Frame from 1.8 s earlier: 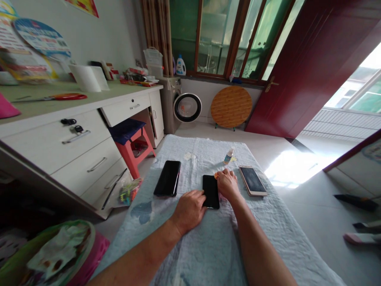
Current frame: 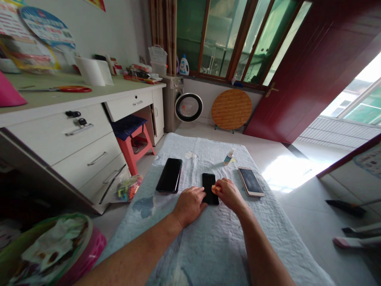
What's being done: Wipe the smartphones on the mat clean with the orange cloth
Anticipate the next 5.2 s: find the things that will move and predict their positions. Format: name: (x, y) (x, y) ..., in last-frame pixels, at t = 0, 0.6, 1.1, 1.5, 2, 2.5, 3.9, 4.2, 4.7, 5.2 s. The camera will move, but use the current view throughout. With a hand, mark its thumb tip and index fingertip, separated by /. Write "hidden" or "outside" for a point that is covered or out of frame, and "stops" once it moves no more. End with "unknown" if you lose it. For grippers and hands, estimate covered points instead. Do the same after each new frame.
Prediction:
small orange cloth: (215, 189) (206, 198) (218, 201) (216, 186) (211, 173) (201, 178) hidden (204, 193) (206, 208) (210, 208)
left hand: (206, 204)/(208, 197) (207, 202)/(206, 187) (206, 204)/(208, 196) (206, 204)/(208, 197) (207, 205)/(207, 198) (208, 205)/(207, 197) (205, 205)/(204, 174) (203, 206)/(205, 175) (204, 200)/(213, 193) (202, 201)/(212, 194)
right hand: (216, 189)/(215, 191) (207, 198)/(204, 200) (221, 203)/(215, 203) (217, 187)/(214, 187) (211, 172)/(209, 174) (204, 176)/(200, 178) (204, 199)/(202, 198) (205, 201)/(202, 202) (207, 207)/(204, 211) (212, 212)/(207, 214)

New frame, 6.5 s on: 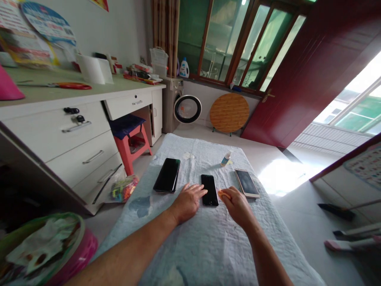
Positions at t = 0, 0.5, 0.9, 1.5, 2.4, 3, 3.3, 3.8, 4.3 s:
silver smartphone with black screen: (209, 190) (209, 189) (210, 187) (202, 186) (204, 191) stops
small orange cloth: (223, 194) (216, 190) (219, 188) (208, 190) (211, 190) (205, 193) (210, 188) (200, 193) (208, 200)
left hand: (197, 201)/(208, 192) (209, 208)/(207, 194) (212, 212)/(208, 193) (206, 201)/(201, 179) (210, 214)/(203, 185) (207, 210)/(202, 187) (208, 211)/(203, 188) (204, 207)/(203, 182) (207, 210)/(202, 188)
right hand: (222, 193)/(218, 198) (216, 190)/(212, 192) (219, 188)/(216, 186) (209, 193)/(205, 190) (209, 190)/(206, 188) (210, 198)/(202, 196) (211, 191)/(206, 189) (202, 194)/(198, 196) (213, 202)/(206, 204)

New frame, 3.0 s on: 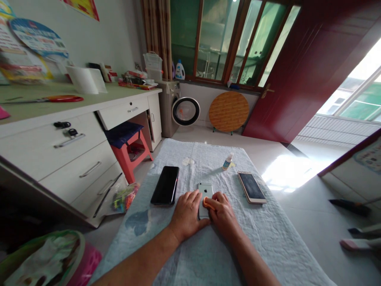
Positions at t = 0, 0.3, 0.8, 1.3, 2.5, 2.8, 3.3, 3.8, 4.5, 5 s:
small orange cloth: (207, 203) (212, 196) (202, 203) (210, 209) (211, 218) (213, 214) (203, 205) (205, 185) (204, 182) (198, 183)
right hand: (212, 208)/(204, 206) (213, 200)/(208, 197) (203, 204)/(200, 206) (216, 212)/(209, 215) (217, 218)/(209, 222) (218, 215)/(210, 217) (206, 208)/(201, 209) (205, 185)/(203, 187) (205, 184)/(203, 187) (200, 186)/(197, 185)

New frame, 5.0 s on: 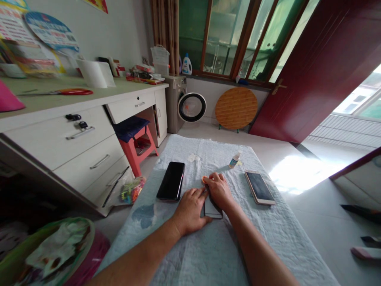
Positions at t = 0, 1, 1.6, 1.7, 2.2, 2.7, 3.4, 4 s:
small orange cloth: (204, 180) (208, 179) (220, 185) (221, 188) (224, 202) (225, 219) (216, 185) (217, 188)
right hand: (205, 183)/(202, 183) (210, 181)/(207, 181) (222, 184)/(221, 189) (222, 187)/(222, 193) (226, 205)/(227, 211) (227, 219)/(227, 224) (217, 186)/(214, 186) (218, 190)/(214, 191)

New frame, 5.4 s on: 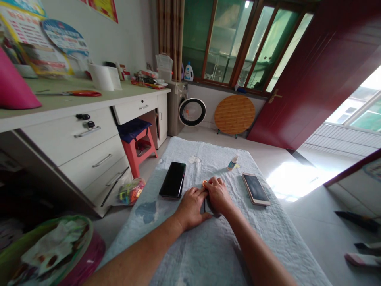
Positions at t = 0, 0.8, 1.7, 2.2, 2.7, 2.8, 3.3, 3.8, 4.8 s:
small orange cloth: (205, 184) (216, 185) (212, 196) (212, 197) (217, 201) (216, 194) (217, 193) (216, 213) (205, 191)
left hand: (211, 218)/(212, 195) (211, 217)/(210, 196) (211, 217)/(211, 194) (211, 217)/(210, 194) (211, 217)/(209, 195) (211, 217)/(209, 194) (211, 217)/(209, 194) (210, 217)/(209, 195) (209, 217)/(207, 186)
right hand: (206, 189)/(204, 188) (217, 186)/(215, 190) (214, 198)/(211, 202) (214, 200)/(212, 206) (217, 201)/(216, 209) (216, 194)/(215, 201) (217, 193)/(215, 199) (218, 213)/(215, 219) (208, 193)/(206, 197)

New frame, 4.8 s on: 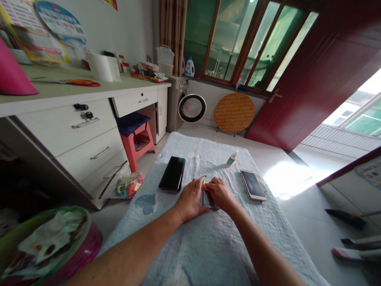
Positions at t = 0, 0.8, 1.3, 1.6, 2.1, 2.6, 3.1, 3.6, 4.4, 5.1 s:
small orange cloth: (204, 186) (206, 177) (202, 180) (202, 189) (203, 194) (202, 176) (213, 174) (219, 181) (223, 208) (218, 212)
left hand: (207, 210)/(206, 181) (206, 206)/(206, 211) (209, 210)/(209, 214) (209, 209)/(210, 211) (209, 208)/(210, 208) (210, 208)/(209, 213) (211, 207)/(210, 211) (212, 209)/(210, 197) (209, 200)/(210, 196) (202, 198)/(211, 195)
right hand: (207, 187)/(204, 191) (208, 176)/(206, 181) (204, 179)/(201, 181) (202, 189)/(201, 192) (203, 194)/(202, 197) (204, 174)/(201, 176) (215, 175)/(212, 178) (221, 182)/(219, 185) (225, 211)/(222, 216) (220, 215)/(215, 218)

